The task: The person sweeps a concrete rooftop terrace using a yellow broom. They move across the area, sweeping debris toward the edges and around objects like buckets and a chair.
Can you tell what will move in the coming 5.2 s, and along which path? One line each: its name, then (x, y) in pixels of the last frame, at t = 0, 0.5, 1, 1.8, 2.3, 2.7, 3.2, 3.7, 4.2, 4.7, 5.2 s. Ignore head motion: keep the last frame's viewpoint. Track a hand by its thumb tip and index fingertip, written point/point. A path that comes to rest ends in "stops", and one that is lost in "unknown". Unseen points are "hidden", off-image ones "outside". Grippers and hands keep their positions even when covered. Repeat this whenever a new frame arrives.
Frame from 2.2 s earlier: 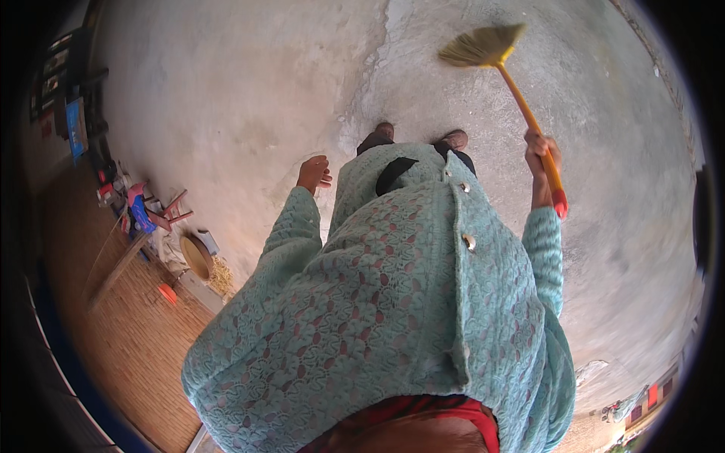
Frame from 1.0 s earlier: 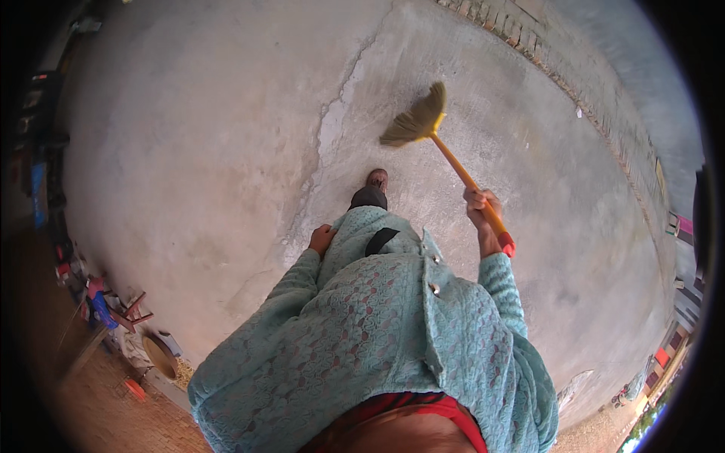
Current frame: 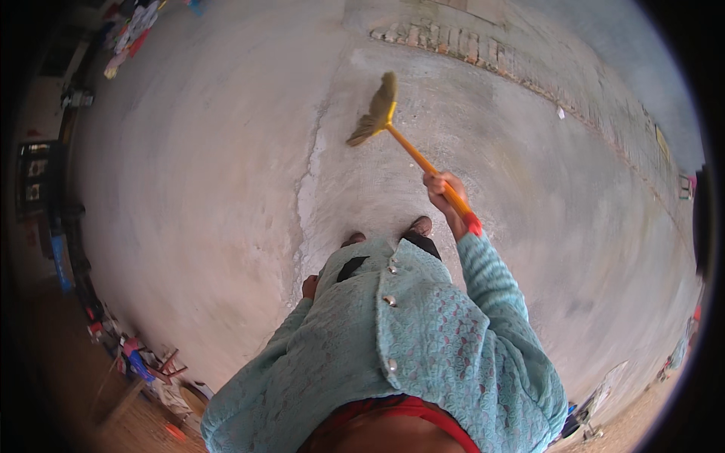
yellow broom with orange handle: (408, 146) (499, 186) (536, 168) (472, 62) (548, 120) (576, 143) (517, 93) (579, 164) (619, 167) (593, 112) (616, 119)
left hand: (322, 275)/(319, 277) (324, 267)/(320, 269) (335, 241)/(331, 240) (366, 154)/(366, 158) (405, 133)/(401, 136) (419, 123)/(415, 128) (401, 131)/(399, 131) (429, 117)/(425, 120) (448, 108)/(444, 111) (475, 95)/(471, 98) (501, 75)/(497, 77)
right hand: (439, 175)/(432, 174) (520, 216)/(516, 215) (541, 210)/(538, 210) (489, 77)/(486, 78) (570, 151)/(566, 147) (582, 178)/(579, 177) (534, 120)/(531, 121) (586, 191)/(583, 191) (620, 195)/(618, 193) (604, 132)/(601, 130) (624, 150)/(621, 147)

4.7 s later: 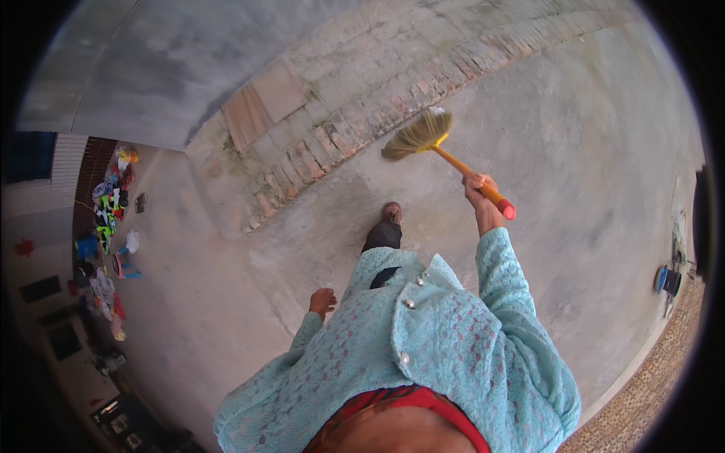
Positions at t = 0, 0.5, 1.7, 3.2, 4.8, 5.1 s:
yellow broom with orange handle: (452, 161) (484, 152) (497, 150) (561, 218) (556, 188) (536, 193)
left hand: (333, 291)/(334, 291) (334, 249)/(334, 249) (336, 248)/(335, 249) (359, 217)/(359, 219) (423, 108)/(422, 113) (434, 113)/(432, 116)
right hand: (481, 174)/(477, 172) (515, 208)/(509, 205) (515, 180)/(512, 179) (559, 267)/(561, 253) (563, 232)/(566, 228) (564, 241)/(560, 236)

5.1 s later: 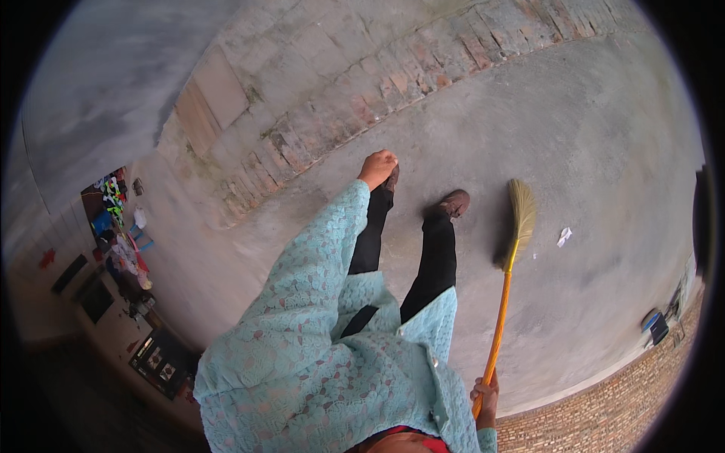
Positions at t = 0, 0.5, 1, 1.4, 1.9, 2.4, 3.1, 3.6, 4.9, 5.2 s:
yellow broom with orange handle: (505, 297) (500, 278) (495, 275) (493, 274) (491, 276) (505, 294) (519, 236) (576, 270) (582, 311) (541, 382)
left hand: (396, 160)/(394, 159) (412, 130)/(410, 117) (410, 118)/(413, 107) (418, 129)/(420, 126) (418, 178)/(417, 174) (366, 219)/(365, 215) (299, 225)/(303, 223) (298, 231)/(301, 226) (329, 217)/(333, 211) (383, 209)/(384, 201)
right hand: (479, 387)/(492, 366) (469, 380)/(473, 365) (465, 357)/(469, 345) (460, 356)/(464, 345) (454, 372)/(461, 355) (470, 365)/(476, 355) (523, 302)/(516, 280) (573, 319)/(569, 302) (551, 353)/(551, 346) (499, 408)/(499, 405)

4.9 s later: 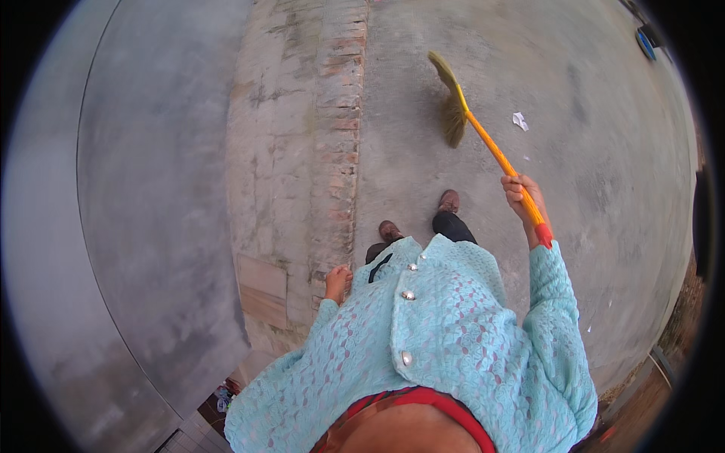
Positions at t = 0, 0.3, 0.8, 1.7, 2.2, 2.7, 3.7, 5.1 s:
yellow broom with orange handle: (485, 138) (553, 197) (543, 247) (525, 126) (497, 197) (529, 164) (588, 203) (624, 264)
left hand: (347, 269)/(349, 266) (357, 239)/(359, 236) (345, 228)/(345, 226) (482, 136)/(483, 151) (438, 174)/(437, 174) (451, 157)/(459, 149) (558, 201)/(558, 197) (609, 261)/(608, 256)
right hand: (517, 178)/(512, 176) (557, 252)/(552, 251) (541, 247)/(541, 248) (497, 143)/(495, 144) (502, 217)/(499, 210) (470, 305)/(470, 302) (472, 331)/(472, 327) (524, 351)/(521, 347)

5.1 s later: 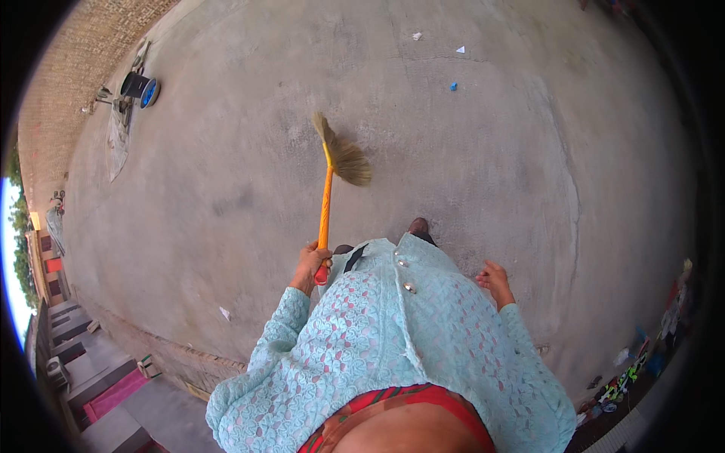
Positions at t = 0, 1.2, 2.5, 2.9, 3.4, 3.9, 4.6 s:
yellow broom with orange handle: (327, 193) (427, 77) (436, 23) (452, 38) (353, 74) (280, 64) (427, 38)
left hand: (330, 253)/(328, 245) (409, 107)/(409, 109) (414, 55)/(418, 55) (440, 47)/(442, 51) (335, 108)/(336, 110) (284, 113)/(282, 109) (420, 62)/(420, 63)
right hand: (486, 268)/(485, 262) (517, 178)/(515, 173) (507, 194)/(507, 191) (513, 249)/(513, 248) (500, 191)/(496, 189) (497, 173)/(493, 174) (510, 215)/(508, 213)

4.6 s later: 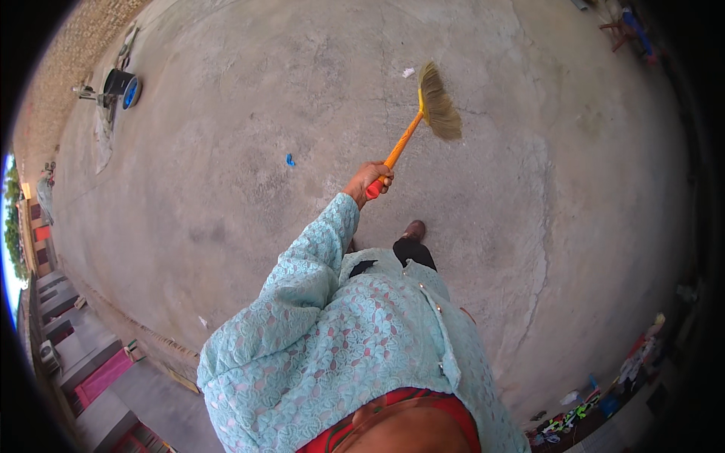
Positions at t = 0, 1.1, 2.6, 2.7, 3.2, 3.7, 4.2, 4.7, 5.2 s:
yellow broom with orange handle: (409, 133) (302, 68) (360, 31) (355, 45) (316, 12) outside (405, 2) (257, 28) outside
left hand: (391, 172)/(392, 168) (296, 150)/(299, 134) (348, 83)/(340, 82) (349, 92)/(340, 92) (333, 56)/(318, 55) outside (396, 21)/(396, 23) (271, 57)/(268, 57) outside
right hand: (456, 316)/(456, 309) (494, 185)/(495, 178) (504, 121)/(500, 119) (506, 125)/(502, 123) (510, 141)/(506, 140) (518, 159)/(514, 159) (517, 155)/(514, 157) (488, 43)/(487, 44) (462, 35)/(466, 40)

